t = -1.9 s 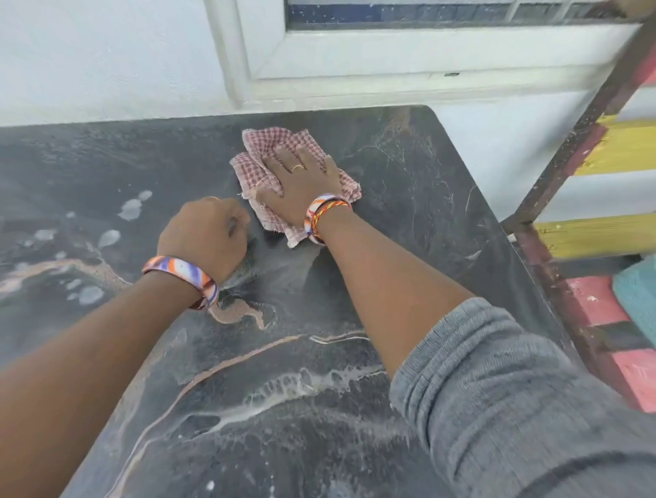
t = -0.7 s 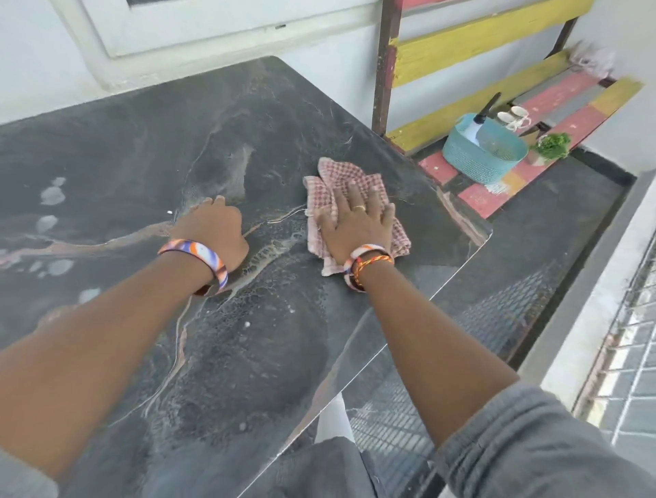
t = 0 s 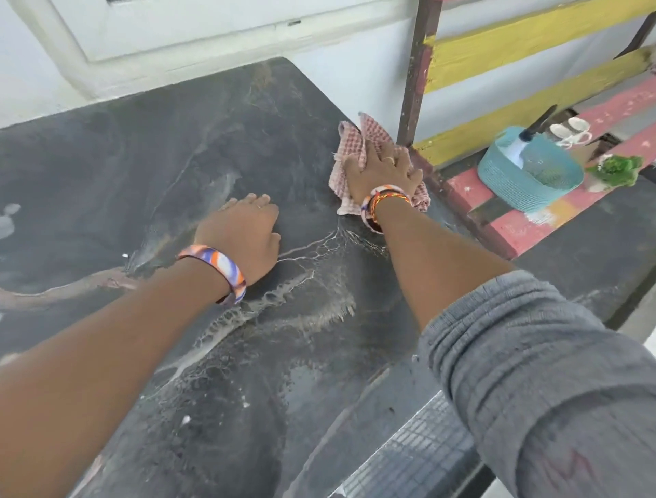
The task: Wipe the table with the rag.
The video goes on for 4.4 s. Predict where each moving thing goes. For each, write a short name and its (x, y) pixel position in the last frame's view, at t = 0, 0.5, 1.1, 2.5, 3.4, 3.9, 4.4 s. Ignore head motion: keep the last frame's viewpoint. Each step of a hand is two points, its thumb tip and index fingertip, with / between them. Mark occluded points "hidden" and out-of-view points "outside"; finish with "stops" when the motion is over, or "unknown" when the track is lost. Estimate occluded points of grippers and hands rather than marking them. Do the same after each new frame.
red and white checkered rag: (373, 167) (434, 208) (427, 328) outside (184, 408) (84, 478) (182, 334)
left hand: (274, 224)/(273, 198) (292, 235)/(288, 213) (233, 338)/(235, 313) outside outside outside outside
right hand: (355, 156)/(373, 140) (429, 182)/(433, 198) (395, 325)/(421, 291) outside (133, 435)/(148, 362) outside/(33, 436) (129, 342)/(169, 291)

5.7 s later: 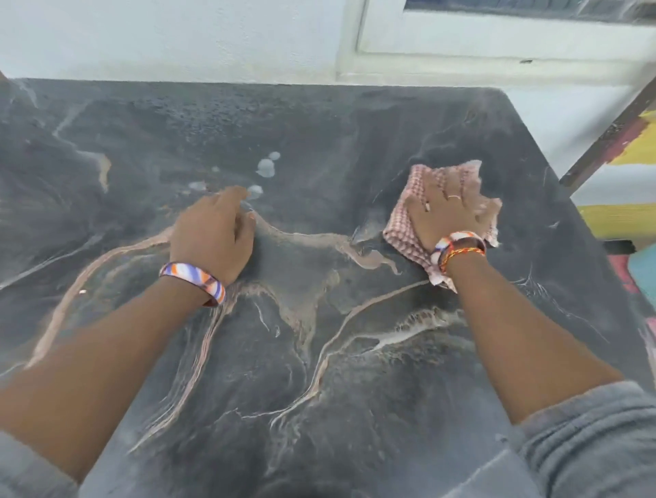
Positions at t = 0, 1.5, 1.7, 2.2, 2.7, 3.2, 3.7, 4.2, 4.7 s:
red and white checkered rag: (441, 218) (284, 122) (246, 120) (301, 125) (65, 124) outside outside (9, 167) (306, 232)
left hand: (247, 206)/(244, 185) (297, 180)/(282, 199) (298, 177)/(286, 188) (153, 124)/(156, 143) outside outside outside outside outside
right hand: (413, 195)/(431, 170) (247, 107)/(247, 86) (213, 116)/(203, 92) (264, 106)/(285, 85) (5, 108)/(26, 77) outside outside outside (272, 196)/(305, 177)

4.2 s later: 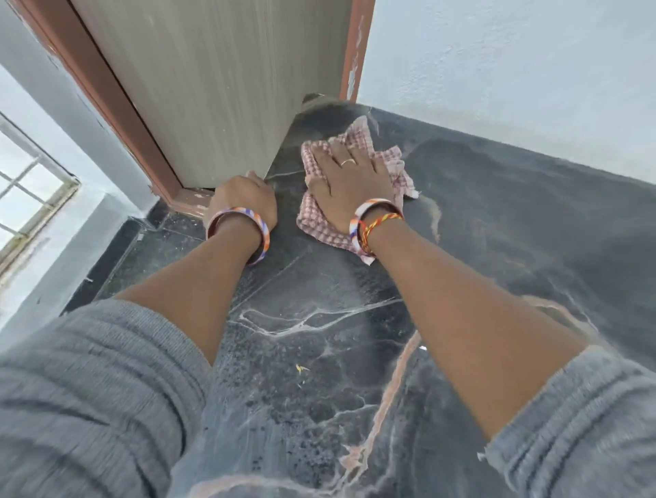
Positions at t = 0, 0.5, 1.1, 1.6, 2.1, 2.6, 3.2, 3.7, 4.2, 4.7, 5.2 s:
red and white checkered rag: (352, 187) (644, 369) (204, 398) outside outside outside outside outside outside outside outside
left hand: (246, 176)/(244, 195) (349, 234)/(352, 207) (58, 449)/(77, 402) outside outside outside outside outside outside outside outside
right hand: (315, 171)/(317, 139) (622, 313)/outside (131, 432)/(125, 370) outside outside outside outside outside outside outside outside

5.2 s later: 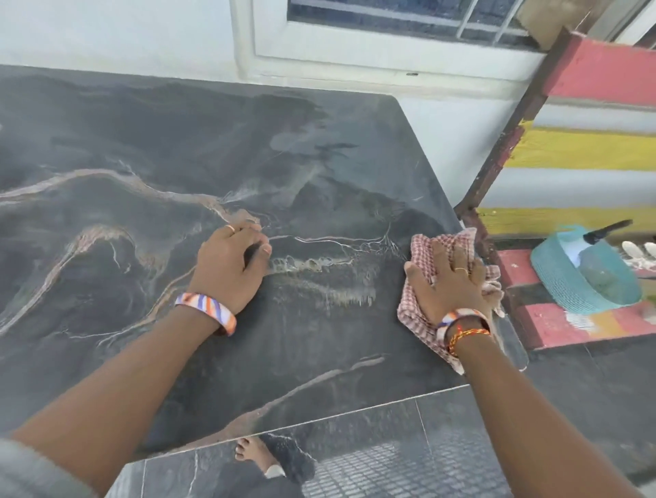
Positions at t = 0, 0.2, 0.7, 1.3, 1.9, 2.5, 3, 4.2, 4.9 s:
red and white checkered rag: (448, 293) (446, 265) (393, 147) (284, 140) (379, 180) (451, 304) (389, 367) (286, 201) (169, 108)
left hand: (265, 244)/(263, 249) (299, 212)/(296, 223) (297, 164)/(287, 166) (275, 174)/(246, 173) (272, 255)/(238, 245) (261, 417)/(220, 354) outside/(137, 439) (83, 199)/(74, 170) (35, 100)/(23, 83)
right hand: (410, 263)/(436, 239) (409, 240)/(432, 218) (366, 137)/(378, 120) (256, 144)/(249, 118) (347, 173)/(349, 151) (411, 293)/(413, 258) (352, 403)/(354, 362) (253, 180)/(279, 165) (129, 81)/(170, 73)

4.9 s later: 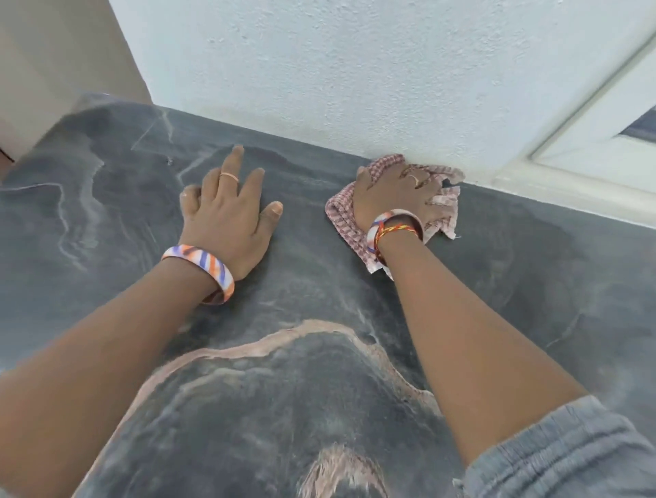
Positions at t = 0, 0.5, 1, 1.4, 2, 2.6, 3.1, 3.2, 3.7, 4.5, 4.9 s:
red and white checkered rag: (392, 207) (120, 148) (3, 245) (101, 386) outside outside outside outside outside outside outside
left hand: (270, 199)/(255, 167) outside outside outside outside unknown
right hand: (362, 170)/(406, 162) (55, 120)/(94, 96) outside outside/(34, 316) outside outside outside outside outside outside outside

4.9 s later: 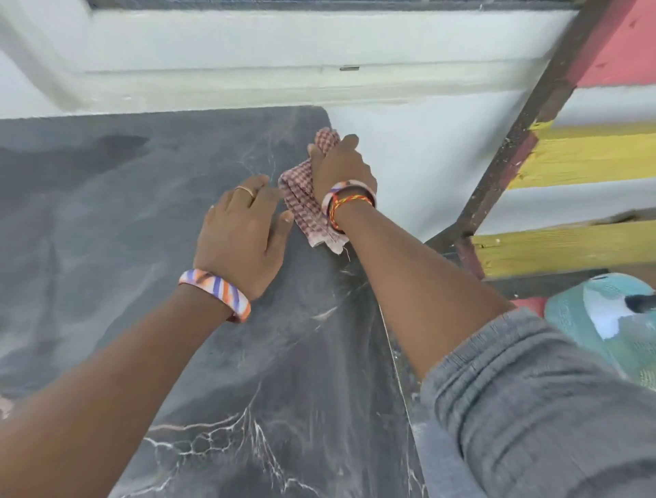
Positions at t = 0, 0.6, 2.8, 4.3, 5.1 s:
red and white checkered rag: (318, 191) (251, 200) outside outside outside
left hand: (288, 211)/(275, 198) (64, 271)/(72, 243) outside outside outside
right hand: (317, 141)/(340, 148) (197, 180)/(222, 155) outside outside outside

